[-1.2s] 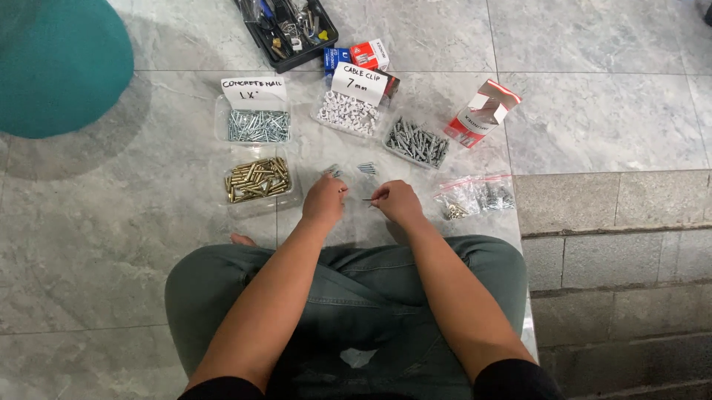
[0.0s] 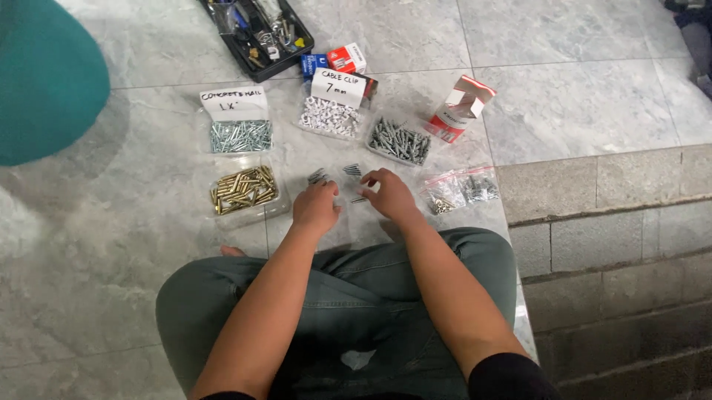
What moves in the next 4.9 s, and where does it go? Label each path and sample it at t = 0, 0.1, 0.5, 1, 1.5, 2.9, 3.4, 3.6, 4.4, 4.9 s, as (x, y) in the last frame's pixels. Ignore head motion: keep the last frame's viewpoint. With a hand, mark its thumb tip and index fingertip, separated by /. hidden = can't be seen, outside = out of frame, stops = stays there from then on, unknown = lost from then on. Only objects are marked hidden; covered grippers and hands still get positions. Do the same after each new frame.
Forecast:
silver screw: hidden hidden hidden (392, 157) (401, 132) (359, 156) (354, 159) stops
gray plastic wall plug: hidden hidden hidden (386, 154) (396, 128) (351, 157) stops
left hand: (338, 207)/(334, 198) (342, 206)/(337, 196) (364, 208)/(360, 200) (372, 214)/(368, 208) (372, 204)/(370, 196) (344, 150)/(346, 168) (339, 151)/(343, 180) (347, 160)/(346, 159) (341, 154)/(343, 164) (346, 158)/(344, 157)
right hand: (363, 194)/(362, 185) (377, 183)/(376, 173) (385, 150)/(386, 135) (383, 156)/(386, 150) (397, 127)/(394, 127) (365, 144)/(364, 158) (352, 154)/(355, 161) (356, 151)/(354, 166) stops

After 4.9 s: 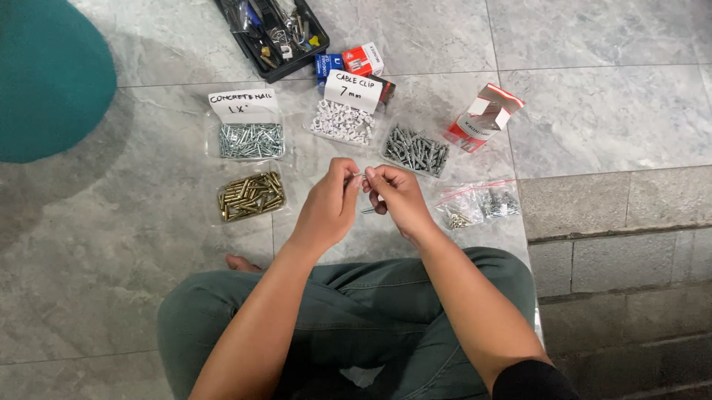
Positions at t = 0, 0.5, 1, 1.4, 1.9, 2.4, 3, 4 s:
silver screw: (364, 174) (364, 177) (364, 179) (369, 177) (370, 176) (369, 187) (375, 222) (370, 215)
gray plastic wall plug: (357, 174) (358, 176) (359, 178) (361, 178) (362, 175) (340, 177) (340, 211) hidden
left hand: (357, 178)/(355, 177) (357, 176)/(350, 192) (353, 170)/(352, 199) (353, 176)/(345, 201) (360, 176)/(356, 183) (342, 174)/(342, 184) (333, 216)/(336, 211) (351, 214)/(345, 201)
right hand: (369, 170)/(366, 187) (364, 172)/(366, 181) (366, 172)/(368, 180) (370, 170)/(370, 178) (372, 169)/(376, 183) (369, 188)/(370, 183) (381, 219)/(382, 219) (372, 201)/(376, 196)

